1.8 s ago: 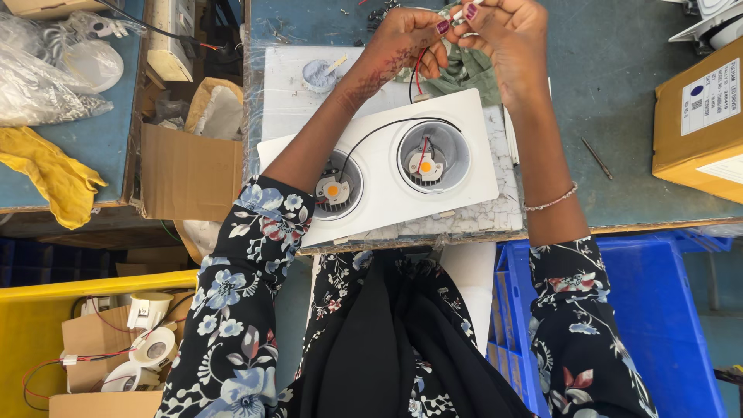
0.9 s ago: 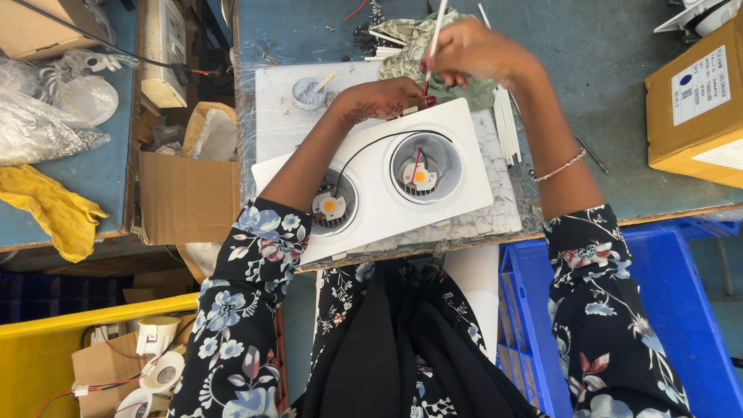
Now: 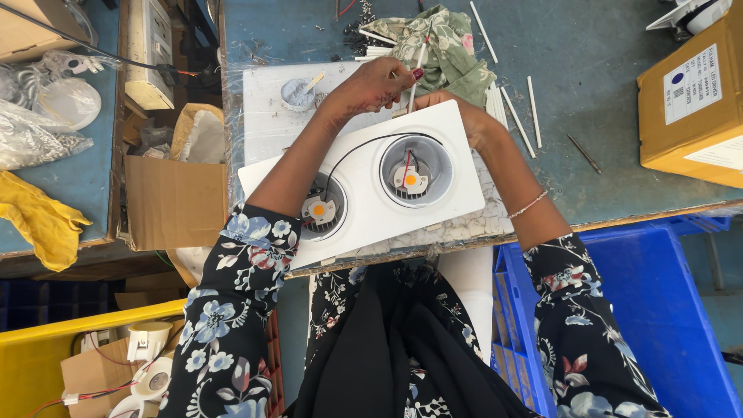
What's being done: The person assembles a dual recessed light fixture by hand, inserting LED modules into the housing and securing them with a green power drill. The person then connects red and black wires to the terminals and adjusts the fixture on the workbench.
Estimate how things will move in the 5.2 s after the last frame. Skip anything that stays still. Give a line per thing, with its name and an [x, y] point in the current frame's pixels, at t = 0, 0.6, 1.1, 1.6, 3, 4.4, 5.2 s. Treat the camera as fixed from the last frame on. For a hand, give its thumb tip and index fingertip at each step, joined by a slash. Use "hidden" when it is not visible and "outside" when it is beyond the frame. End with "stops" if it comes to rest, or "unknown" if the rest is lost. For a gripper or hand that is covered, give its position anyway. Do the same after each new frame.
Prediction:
white dual recessed light fixture: [362, 185] [363, 185] [366, 183] [364, 185] [346, 189] [349, 186] [352, 183]
left hand: [417, 75]/[403, 88] [418, 64]/[396, 69] [413, 70]/[395, 71] [415, 71]/[394, 73] [401, 172]/[388, 167] [393, 163]/[392, 158] [402, 163]/[397, 157]
right hand: [414, 119]/[406, 121] [410, 115]/[402, 117] [415, 116]/[403, 117] [423, 107]/[406, 112] [423, 161]/[440, 137] [419, 166]/[419, 157] [413, 180]/[423, 177]

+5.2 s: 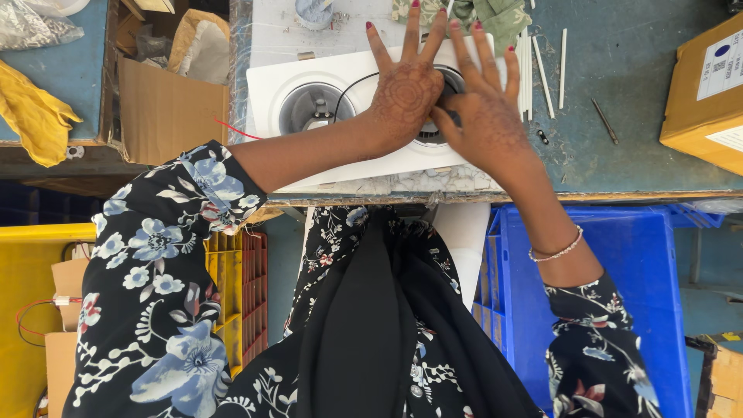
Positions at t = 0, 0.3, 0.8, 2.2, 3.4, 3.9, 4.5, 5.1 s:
left hand: [426, 103]/[421, 95] [418, 103]/[413, 100] [408, 107]/[404, 109] [414, 103]/[403, 113] [415, 97]/[404, 109] [414, 99]/[406, 111] [414, 102]/[403, 114] [420, 93]/[409, 108]
right hand: [436, 120]/[447, 119] [430, 109]/[439, 103] [435, 106]/[438, 104] [443, 50]/[428, 55] [433, 49]/[412, 57] [432, 44]/[411, 52] [433, 46]/[410, 54] [470, 113]/[472, 85]

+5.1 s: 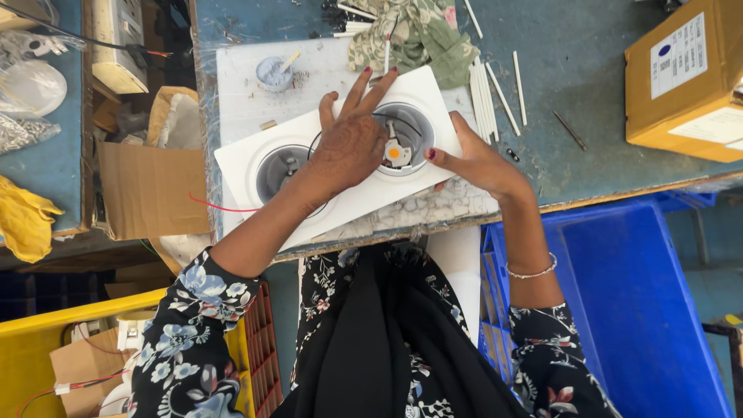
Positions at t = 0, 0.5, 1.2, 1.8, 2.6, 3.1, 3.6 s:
left hand: [382, 141]/[374, 156] [379, 149]/[402, 145] [385, 150]/[396, 142] [384, 153]/[382, 157] [381, 153]/[390, 149] [393, 152]/[383, 154] [387, 131]/[406, 123]
right hand: [431, 154]/[432, 124] [427, 168]/[438, 141] [429, 162]/[436, 140] [433, 160]/[448, 132] [435, 154]/[435, 142] [468, 139]/[459, 138] [518, 161]/[522, 159]

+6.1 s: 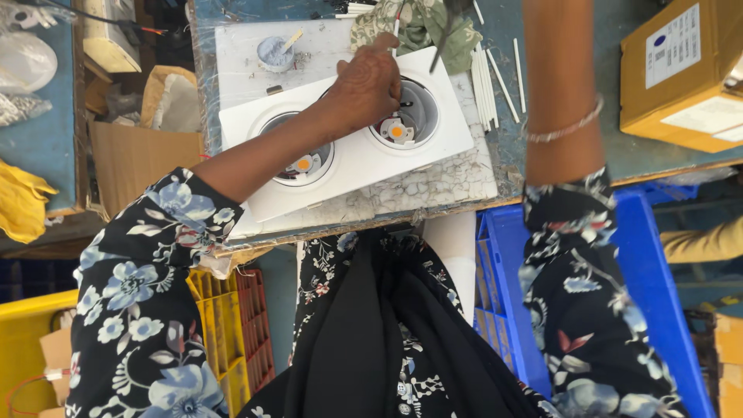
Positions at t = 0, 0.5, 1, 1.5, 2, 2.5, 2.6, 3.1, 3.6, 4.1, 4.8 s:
green power drill: hidden hidden hidden [457, 7] [453, 7] [447, 6] [450, 5] [439, 10] [431, 12] stops
left hand: [389, 105]/[389, 104] [390, 103]/[390, 102] [387, 103]/[391, 92] [388, 102]/[391, 91] [388, 101]/[392, 92] [394, 90]/[394, 88] [390, 95]/[391, 96] [386, 108]/[375, 123] stops

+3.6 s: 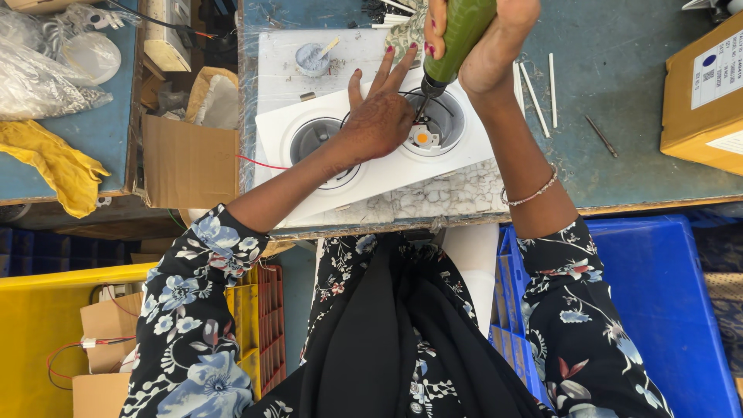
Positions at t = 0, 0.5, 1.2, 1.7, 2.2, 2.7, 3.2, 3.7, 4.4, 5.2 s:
right hand: outside/[446, 21] outside/[439, 23] outside/[443, 25] outside/[440, 27] outside/[451, 22] outside/[455, 21] [557, 2]/[461, 20] outside/[459, 16] [501, 0]/[442, 25] [516, 1]/[448, 22]

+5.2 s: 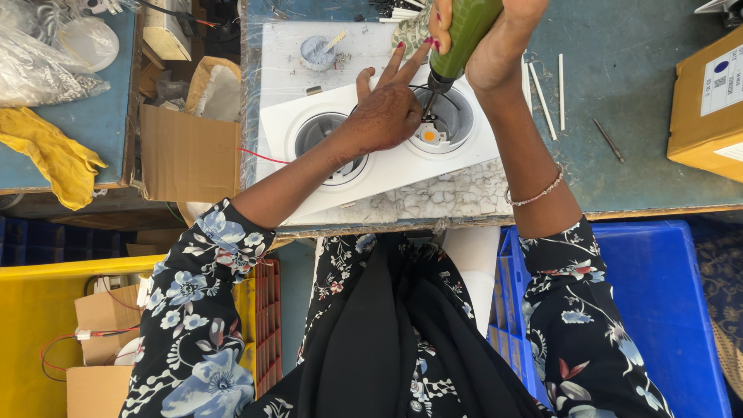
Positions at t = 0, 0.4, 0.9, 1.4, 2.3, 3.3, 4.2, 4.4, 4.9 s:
green power drill: [461, 36] [454, 36] [441, 36] [479, 33] [492, 36] [472, 31] [451, 35] stops
left hand: [414, 117]/[402, 132] [412, 119]/[404, 131] [412, 117]/[404, 130] [417, 109]/[419, 111] [415, 102]/[411, 107] [411, 108]/[405, 115] [417, 113]/[405, 124] stops
right hand: outside/[452, 16] outside/[444, 15] outside/[429, 8] outside/[473, 15] outside/[491, 17] outside/[467, 2] outside/[442, 14] stops

